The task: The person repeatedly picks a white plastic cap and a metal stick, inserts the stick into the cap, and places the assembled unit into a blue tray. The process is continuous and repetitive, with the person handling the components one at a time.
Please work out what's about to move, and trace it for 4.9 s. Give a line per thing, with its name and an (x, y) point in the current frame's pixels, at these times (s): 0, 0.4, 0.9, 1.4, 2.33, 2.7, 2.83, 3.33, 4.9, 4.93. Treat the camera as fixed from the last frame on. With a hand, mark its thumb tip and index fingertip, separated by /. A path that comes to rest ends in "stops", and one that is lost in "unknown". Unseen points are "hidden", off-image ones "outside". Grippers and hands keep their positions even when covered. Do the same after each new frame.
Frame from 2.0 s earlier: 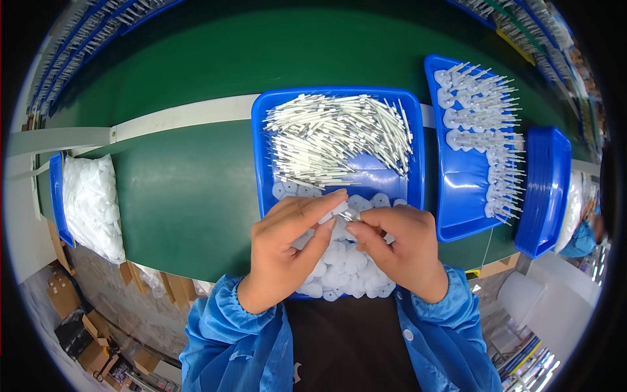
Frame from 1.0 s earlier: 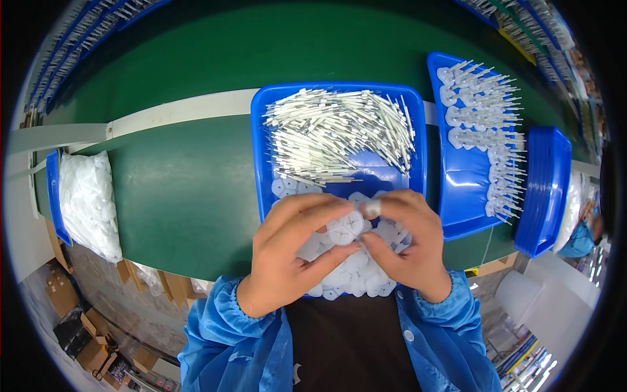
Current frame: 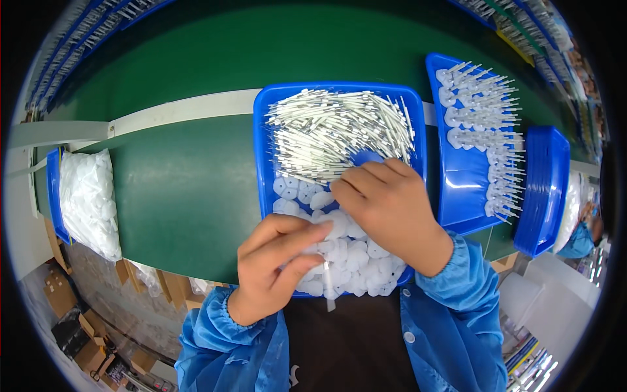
white plastic cap: (329, 226) (310, 212) (328, 209) (330, 211) (335, 219) (348, 230) (354, 235) hidden (330, 209) (329, 210)
white metal-tipped stick: (328, 278) (326, 241) (350, 233) (344, 234) (351, 241) (367, 246) hidden hidden (335, 245) (334, 245)
white metal-tipped stick: hidden hidden (372, 224) (363, 225) (359, 225) hidden hidden hidden (348, 238) (347, 237)
left hand: (322, 256)/(326, 226) (305, 227)/(311, 192) (327, 223)/(331, 189) (324, 224)/(335, 194) (324, 236)/(337, 203) (353, 248)/(351, 209) (355, 249)/(358, 215) (357, 253)/(370, 225) (318, 231)/(337, 184) (317, 230)/(335, 184)
right hand: (354, 196)/(355, 196) (368, 207)/(369, 197) (365, 231)/(370, 218) (353, 231)/(359, 218) (344, 227)/(352, 220) (362, 237)/(369, 210) (361, 248)/(369, 210) (360, 249)/(368, 218) (372, 233)/(370, 218) (372, 232)/(370, 218)

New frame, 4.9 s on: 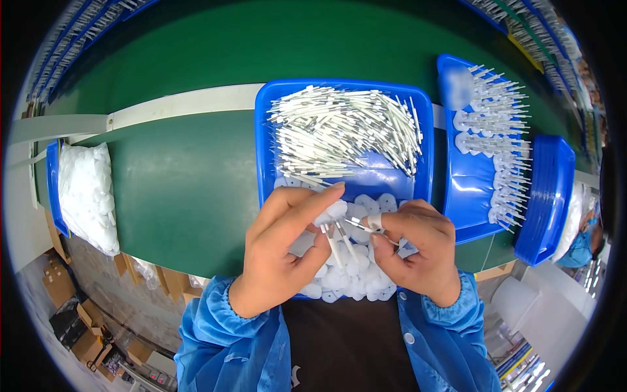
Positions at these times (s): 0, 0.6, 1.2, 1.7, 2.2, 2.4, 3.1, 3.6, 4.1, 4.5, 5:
white plastic cap: (331, 213) (333, 216) (339, 219) (350, 224) (359, 238) (363, 245) (464, 192) (480, 178) (492, 165) stops
white metal-tipped stick: (334, 250) (341, 248) (347, 246) (365, 253) hidden hidden hidden hidden hidden hidden hidden
white metal-tipped stick: (348, 242) (347, 241) (350, 244) (370, 250) hidden hidden hidden hidden hidden hidden hidden
white metal-tipped stick: (373, 231) (369, 228) (379, 233) (387, 237) hidden hidden hidden hidden hidden hidden hidden
left hand: (317, 232)/(339, 187) (320, 229)/(340, 198) (323, 232)/(340, 204) (351, 251)/(356, 205) (357, 257)/(369, 214) (360, 258)/(373, 222) (356, 260)/(380, 228) (344, 261)/(365, 238) (283, 221)/(295, 200) (308, 219)/(310, 197) (291, 222)/(291, 203)
right hand: (374, 237)/(373, 223) (354, 232)/(364, 223) (345, 226)/(357, 221) (358, 233)/(371, 224) (369, 238)/(375, 213) (371, 241)/(374, 223) (462, 216)/(471, 208) (469, 191)/(479, 195) (454, 199)/(463, 190) (349, 182)/(350, 180) (386, 182)/(385, 178)

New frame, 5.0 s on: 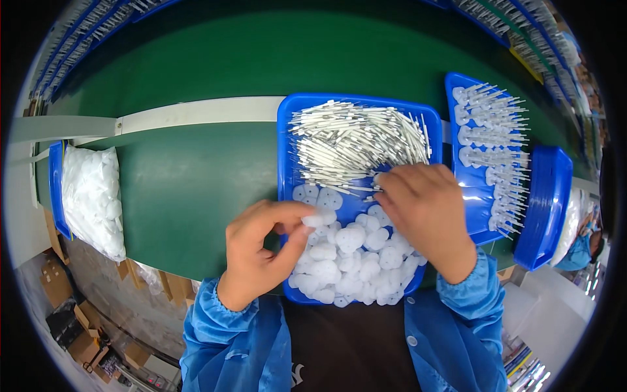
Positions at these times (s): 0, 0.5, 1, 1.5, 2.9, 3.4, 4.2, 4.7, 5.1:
white plastic cap: (318, 219) (328, 201) (353, 210) (355, 210) (367, 233) (358, 259) (336, 214) (340, 208) (346, 212)
white metal-tipped stick: hidden (389, 191) (392, 226) (378, 219) hidden hidden (347, 244) (359, 236) (360, 239)
left hand: (308, 231)/(309, 214) (327, 213)/(332, 183) (350, 226)/(357, 189) (348, 222)/(362, 194) (360, 248)/(374, 212) (354, 274)/(365, 246) (329, 226)/(342, 195) (337, 225)/(344, 189) (337, 225)/(351, 197)
right hand: (396, 193)/(396, 190) (400, 193)/(398, 183) (376, 228)/(387, 216) (372, 227)/(382, 218) (375, 239)/(383, 212) (386, 248)/(392, 235) (375, 226)/(380, 216) (371, 232)/(375, 219) (367, 231)/(373, 219)

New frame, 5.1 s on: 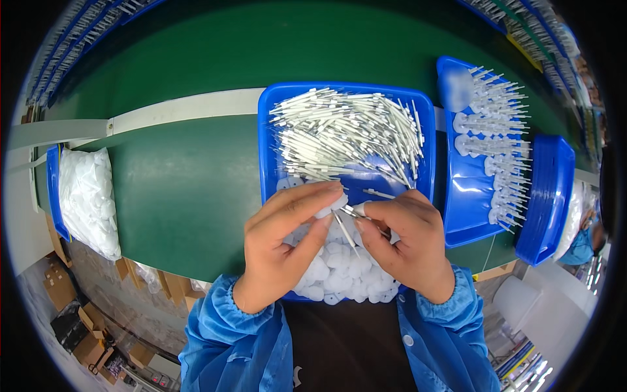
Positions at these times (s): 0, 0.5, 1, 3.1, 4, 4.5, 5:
white plastic cap: (331, 206) (331, 214) (332, 215) (334, 220) (341, 217) (359, 219) (350, 221)
white metal-tipped stick: (347, 234) (355, 241) (355, 242) hidden (351, 247) (363, 253) (361, 251)
white metal-tipped stick: (366, 221) (349, 210) (346, 211) hidden (348, 233) (358, 240) (359, 243)
white metal-tipped stick: hidden hidden hidden (389, 203) (374, 234) (365, 231) hidden
left hand: (323, 220)/(336, 190) (323, 225)/(335, 195) (332, 232)/(336, 195) (319, 242)/(335, 205) (323, 230)/(345, 195) (336, 235)/(361, 207) (330, 238)/(352, 205)
right hand: (355, 225)/(360, 212) (346, 218)/(357, 215) (347, 221)/(356, 216) (391, 210)/(397, 198) (364, 239)/(369, 224) (359, 236)/(369, 232) (360, 230)/(367, 225)

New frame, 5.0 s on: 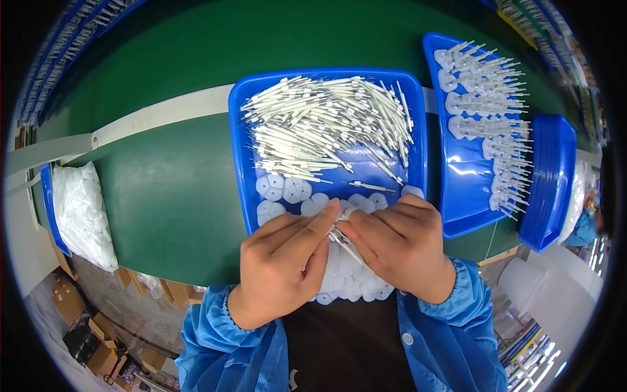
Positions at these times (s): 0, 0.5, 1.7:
white plastic cap: (336, 218) (344, 227) (360, 238)
left hand: (317, 237)/(336, 201) (343, 253)/(344, 202) (340, 252)/(369, 212)
right hand: (348, 227)/(355, 221) (362, 235)/(375, 208) (365, 251)/(373, 221)

